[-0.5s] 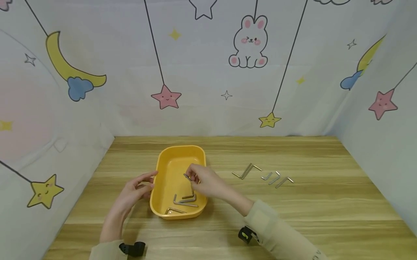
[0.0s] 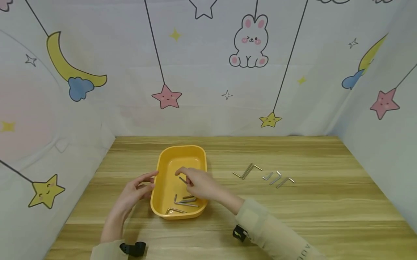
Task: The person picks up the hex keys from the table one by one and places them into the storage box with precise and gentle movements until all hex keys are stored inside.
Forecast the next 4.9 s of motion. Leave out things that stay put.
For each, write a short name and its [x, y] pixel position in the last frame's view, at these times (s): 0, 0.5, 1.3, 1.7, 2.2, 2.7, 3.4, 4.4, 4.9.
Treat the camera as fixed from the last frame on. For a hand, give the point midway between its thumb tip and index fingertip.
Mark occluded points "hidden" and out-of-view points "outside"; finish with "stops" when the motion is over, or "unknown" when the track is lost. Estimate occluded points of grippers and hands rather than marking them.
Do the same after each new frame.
right hand: [180, 179] [177, 178] [176, 180] [176, 179] [183, 182] [191, 181] [207, 183] [232, 188] [242, 188]

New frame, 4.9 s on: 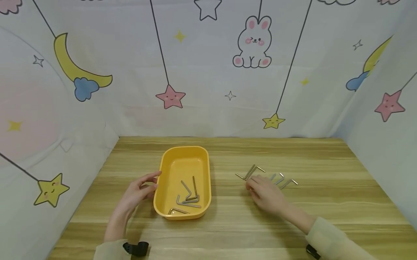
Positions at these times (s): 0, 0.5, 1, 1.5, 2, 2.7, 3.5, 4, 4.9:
brass-toned hex key: [289, 182] [289, 182] hidden hidden hidden hidden [282, 178] [271, 182] [244, 181]
right hand: [245, 189] [258, 191] [270, 190] [278, 186] [281, 184] [281, 182] [281, 182] [271, 183] [244, 181]

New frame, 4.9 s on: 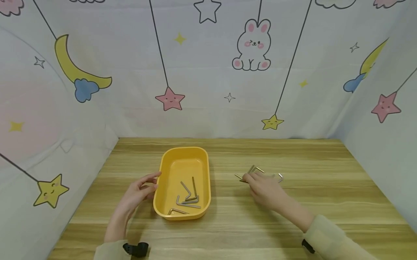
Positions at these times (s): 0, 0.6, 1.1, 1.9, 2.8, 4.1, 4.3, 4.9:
brass-toned hex key: [244, 181] [230, 180] [216, 176] [201, 168] [196, 181] [197, 186] stops
right hand: [244, 182] [227, 179] [213, 176] [196, 168] [190, 178] [197, 175] [200, 174] [206, 174]

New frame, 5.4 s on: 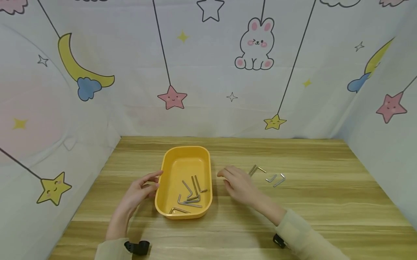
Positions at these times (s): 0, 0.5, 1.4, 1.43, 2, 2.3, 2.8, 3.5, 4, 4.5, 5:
right hand: [218, 177] [230, 179] [251, 184] [252, 184] [264, 184] [268, 183] [268, 182] [268, 181] [268, 182] [265, 181] [263, 181]

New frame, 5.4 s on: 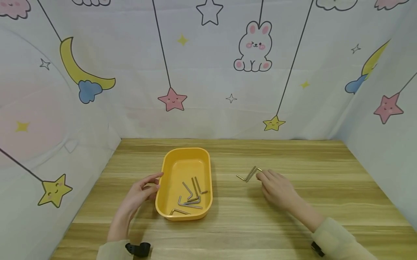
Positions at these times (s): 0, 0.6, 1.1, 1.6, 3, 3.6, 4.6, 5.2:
small silver hex key: hidden [247, 179] [233, 177] [219, 177] [189, 177] [186, 183] [185, 187] [182, 191]
right hand: [256, 179] [243, 177] [229, 177] [214, 177] [185, 178] [181, 185] stops

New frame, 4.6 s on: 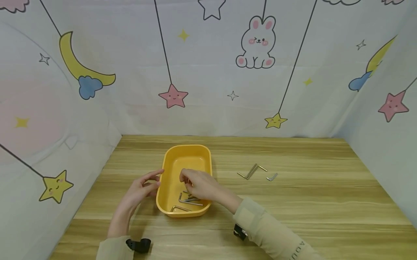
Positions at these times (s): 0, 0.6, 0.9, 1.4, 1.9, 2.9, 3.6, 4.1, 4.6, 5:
right hand: [182, 182] [179, 180] [177, 180] [179, 181] [185, 177] [201, 178] [218, 186] [230, 189] [241, 190] [250, 189]

